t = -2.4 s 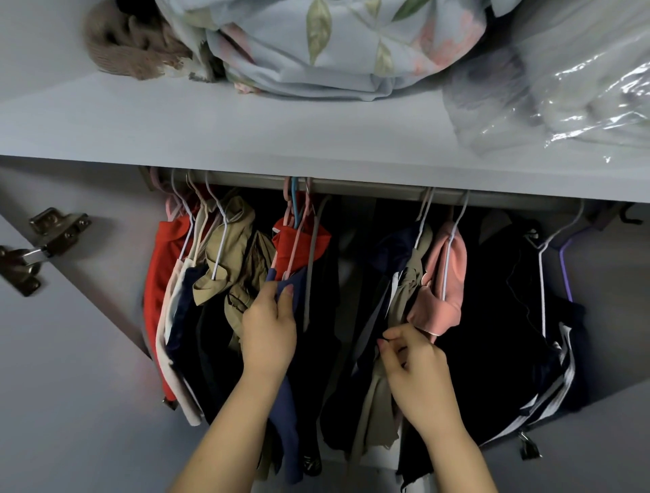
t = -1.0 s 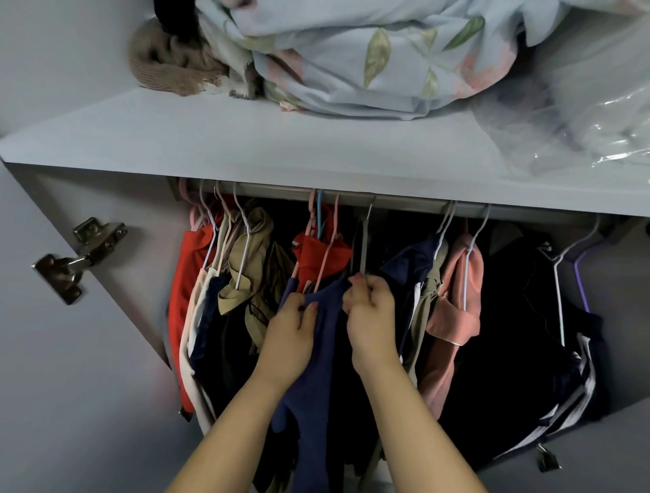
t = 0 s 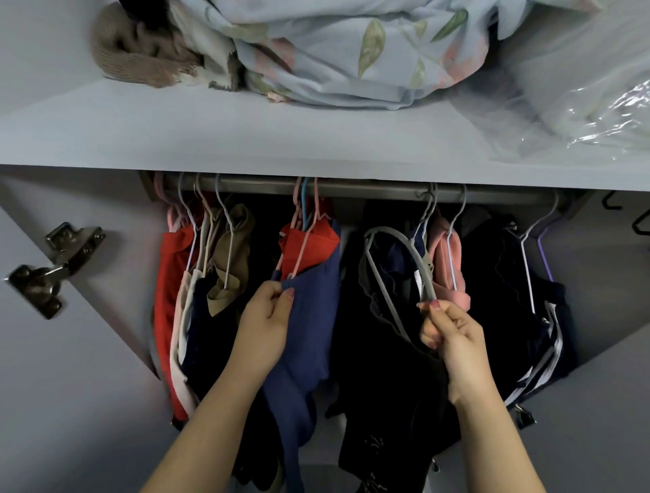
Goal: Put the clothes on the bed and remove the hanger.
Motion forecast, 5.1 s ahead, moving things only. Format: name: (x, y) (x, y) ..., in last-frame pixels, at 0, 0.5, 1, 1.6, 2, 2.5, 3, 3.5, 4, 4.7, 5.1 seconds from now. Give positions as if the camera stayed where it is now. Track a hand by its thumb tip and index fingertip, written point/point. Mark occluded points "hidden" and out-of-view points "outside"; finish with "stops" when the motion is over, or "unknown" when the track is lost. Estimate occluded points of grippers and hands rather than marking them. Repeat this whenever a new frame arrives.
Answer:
plain blue top on pink hanger: (305, 346) (305, 335) (298, 350) outside outside hidden hidden hidden hidden hidden hidden
black printed garment on grey hanger: (391, 381) (377, 369) (354, 404) outside hidden hidden hidden hidden hidden hidden hidden
left hand: (291, 288)/(296, 300) (290, 311)/(299, 318) (282, 344)/(290, 354) outside outside unknown
right hand: (432, 303)/(416, 307) (407, 294)/(395, 299) (385, 348)/(376, 354) outside unknown

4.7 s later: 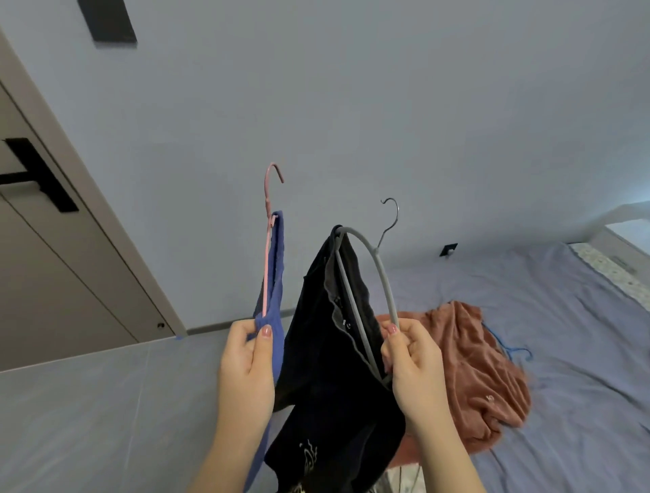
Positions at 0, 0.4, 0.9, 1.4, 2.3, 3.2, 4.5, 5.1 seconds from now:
plain blue top on pink hanger: (276, 325) (355, 300) (423, 347) (396, 310) (517, 449) outside (407, 356) (438, 335)
black printed garment on grey hanger: (335, 391) (436, 362) (489, 388) (468, 373) (440, 462) (372, 462) (328, 337) (397, 341)
left hand: (265, 325)/(274, 331) (398, 294)/(406, 301) (472, 307)/(475, 315) (480, 293)/(479, 303) (546, 430)/(544, 477) (400, 389)/(383, 385) (340, 262)/(336, 261) (425, 263)/(436, 261)
right hand: (391, 324)/(382, 336) (503, 303)/(494, 313) (573, 341)/(567, 350) (549, 319)/(536, 327) (608, 460)/(568, 455) (417, 363)/(388, 379) (418, 286)/(420, 281) (467, 295)/(475, 292)

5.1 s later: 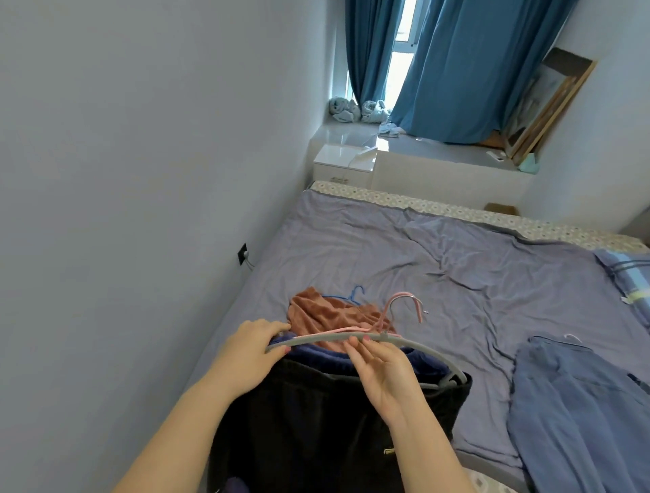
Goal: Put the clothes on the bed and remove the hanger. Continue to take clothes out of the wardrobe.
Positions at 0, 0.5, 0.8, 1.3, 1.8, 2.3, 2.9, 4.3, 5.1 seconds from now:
plain blue top on pink hanger: (325, 359) (328, 305) (349, 317) stops
black printed garment on grey hanger: (320, 427) (328, 365) (320, 405) stops
left hand: (291, 347)/(295, 330) (291, 308)/(288, 299) (296, 326)/(299, 327) outside unknown
right hand: (357, 345)/(357, 331) (346, 283)/(343, 281) (356, 301)/(351, 305) (294, 391)/(294, 402) outside unknown

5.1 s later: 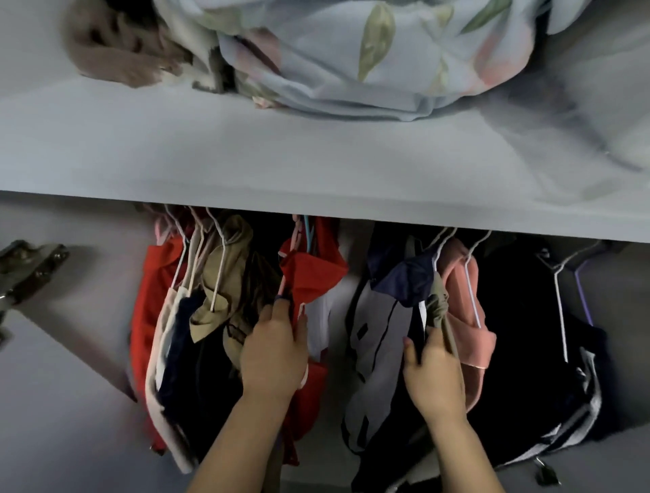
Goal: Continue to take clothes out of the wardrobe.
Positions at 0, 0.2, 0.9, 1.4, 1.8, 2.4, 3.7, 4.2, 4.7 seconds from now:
red track jacket on blue hanger: (310, 315) (317, 317) (344, 334) (330, 410) outside outside hidden hidden hidden
navy and white jacket on hanger: (386, 346) (387, 347) (392, 348) (377, 404) outside outside hidden hidden hidden
left hand: (303, 309)/(290, 306) (312, 298)/(299, 298) (326, 353)/(323, 362) outside outside unknown
right hand: (408, 339)/(421, 337) (414, 338)/(418, 331) (408, 366)/(403, 373) outside outside unknown

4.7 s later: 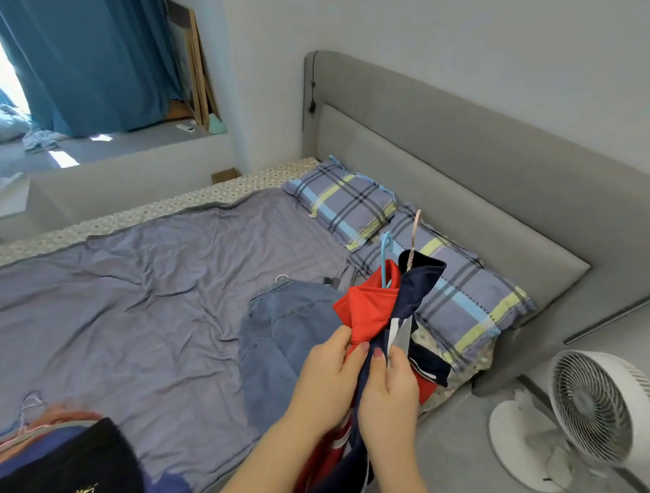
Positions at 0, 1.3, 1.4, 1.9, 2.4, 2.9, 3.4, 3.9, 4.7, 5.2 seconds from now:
red track jacket on blue hanger: (364, 325) (250, 309) stops
navy and white jacket on hanger: (391, 330) (311, 384) stops
left hand: (364, 341)/(350, 361) (251, 322)/(251, 320) (261, 323)/(262, 321) (485, 441)/(484, 453) outside unknown
right hand: (378, 351)/(374, 369) (318, 317)/(306, 322) (334, 326)/(321, 330) outside outside unknown

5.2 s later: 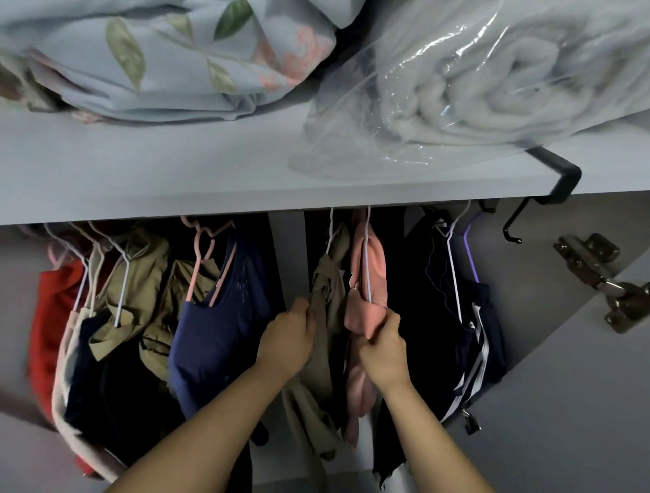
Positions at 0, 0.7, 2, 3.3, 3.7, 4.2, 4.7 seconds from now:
grey-khaki shirt on white hanger: (320, 351) (310, 351) (311, 400) outside hidden hidden hidden
pink collared shirt on white hanger: (364, 330) (378, 336) (340, 399) outside hidden hidden hidden
left hand: (312, 311)/(307, 318) (291, 297)/(294, 310) (310, 452)/(310, 472) unknown
right hand: (365, 339)/(379, 315) (383, 301)/(382, 295) (329, 442)/(312, 438) unknown

